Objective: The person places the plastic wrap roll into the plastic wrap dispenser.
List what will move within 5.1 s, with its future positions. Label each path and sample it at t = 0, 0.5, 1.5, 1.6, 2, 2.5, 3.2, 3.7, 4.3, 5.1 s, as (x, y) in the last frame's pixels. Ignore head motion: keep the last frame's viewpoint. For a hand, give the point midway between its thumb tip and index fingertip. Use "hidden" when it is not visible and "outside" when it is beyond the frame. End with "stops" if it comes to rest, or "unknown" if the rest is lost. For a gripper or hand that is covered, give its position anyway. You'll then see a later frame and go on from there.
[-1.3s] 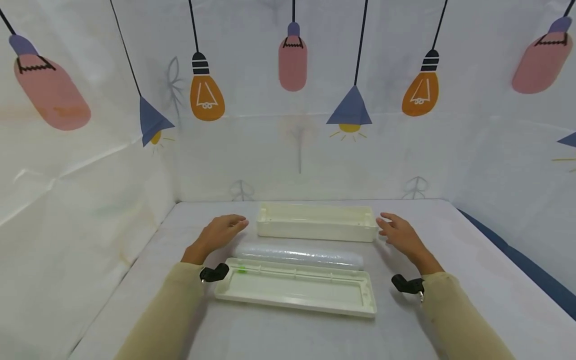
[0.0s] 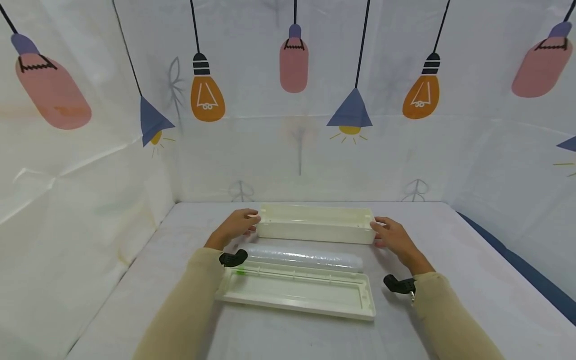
left hand: (258, 217) (259, 214) (252, 217) (251, 218) (249, 221) (247, 222) (239, 242) (237, 246) (236, 247) (234, 250)
right hand: (376, 223) (376, 223) (370, 223) (369, 223) (368, 225) (370, 228) (376, 245) (370, 253) (362, 259) (359, 263)

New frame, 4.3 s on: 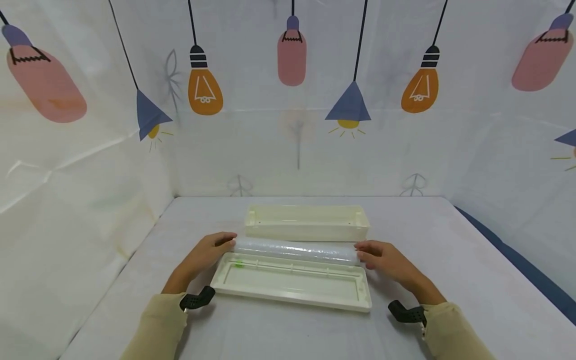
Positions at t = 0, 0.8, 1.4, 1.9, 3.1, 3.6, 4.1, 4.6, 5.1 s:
plastic wrap roll: (297, 251) (295, 251) (296, 250) (294, 249) (292, 240) (291, 237) (297, 233) (299, 232) (302, 228)
left hand: (234, 241) (232, 244) (233, 244) (232, 243) (229, 232) (227, 232) (232, 231) (235, 229) (238, 224)
right hand: (358, 253) (355, 256) (354, 257) (354, 252) (357, 240) (354, 237) (361, 232) (364, 232) (367, 228)

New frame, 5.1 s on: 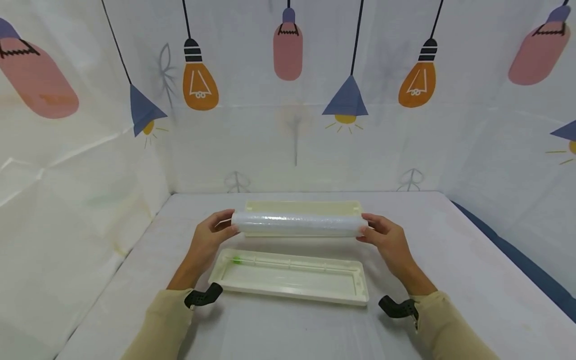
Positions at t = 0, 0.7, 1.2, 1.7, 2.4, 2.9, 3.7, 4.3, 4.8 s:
plastic wrap roll: (299, 224) (300, 211) (306, 208) (304, 204) (304, 203) (304, 203) (303, 203) (305, 207) (303, 210)
left hand: (235, 221) (238, 210) (245, 207) (244, 203) (248, 198) (248, 201) stops
right hand: (364, 223) (363, 209) (368, 209) (363, 204) (363, 201) (362, 200) (360, 201) stops

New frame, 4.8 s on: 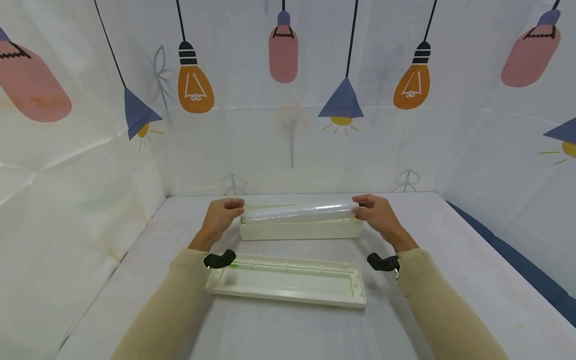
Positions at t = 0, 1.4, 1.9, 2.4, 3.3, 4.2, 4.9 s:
left hand: (241, 207) (245, 214) (245, 215) (245, 216) (245, 216) (230, 230) (225, 245)
right hand: (355, 206) (354, 206) (354, 207) (355, 208) (355, 209) (361, 225) (360, 245)

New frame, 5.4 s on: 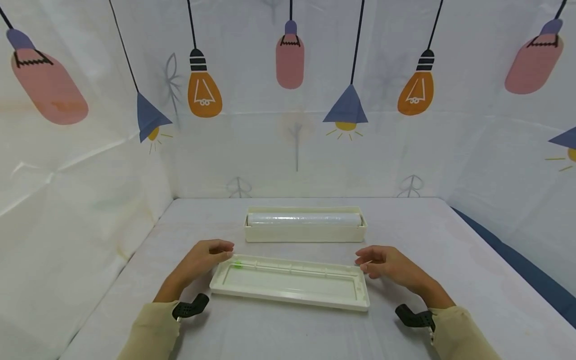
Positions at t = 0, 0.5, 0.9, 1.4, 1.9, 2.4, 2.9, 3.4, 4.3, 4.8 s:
cream dispenser lid with green label: (291, 281) (291, 281) (290, 281) (291, 279) (292, 272) (295, 265) (299, 256) (301, 249) (305, 238) (308, 230)
left hand: (231, 253) (231, 257) (231, 258) (230, 252) (232, 247) (230, 239) (231, 241) (232, 234) (235, 232) (236, 227)
right hand: (362, 263) (361, 271) (359, 277) (359, 275) (360, 264) (363, 255) (367, 244) (371, 236) (379, 230) (384, 226)

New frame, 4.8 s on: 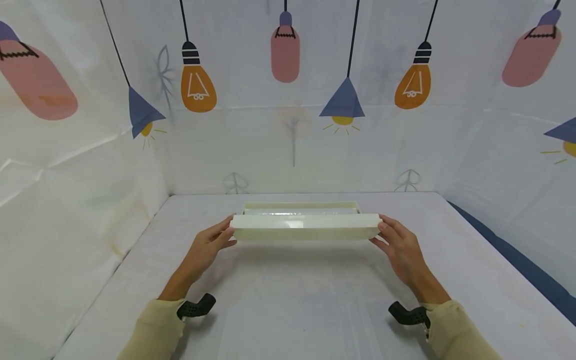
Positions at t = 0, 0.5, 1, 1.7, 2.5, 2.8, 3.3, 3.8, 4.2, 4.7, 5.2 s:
cream dispenser lid with green label: (305, 226) (308, 216) (307, 207) (305, 206) stops
left hand: (233, 224) (235, 212) (237, 205) (238, 209) (240, 211) (240, 213) (242, 217) stops
right hand: (382, 221) (385, 210) (382, 202) (377, 199) (372, 204) (368, 208) (362, 211) stops

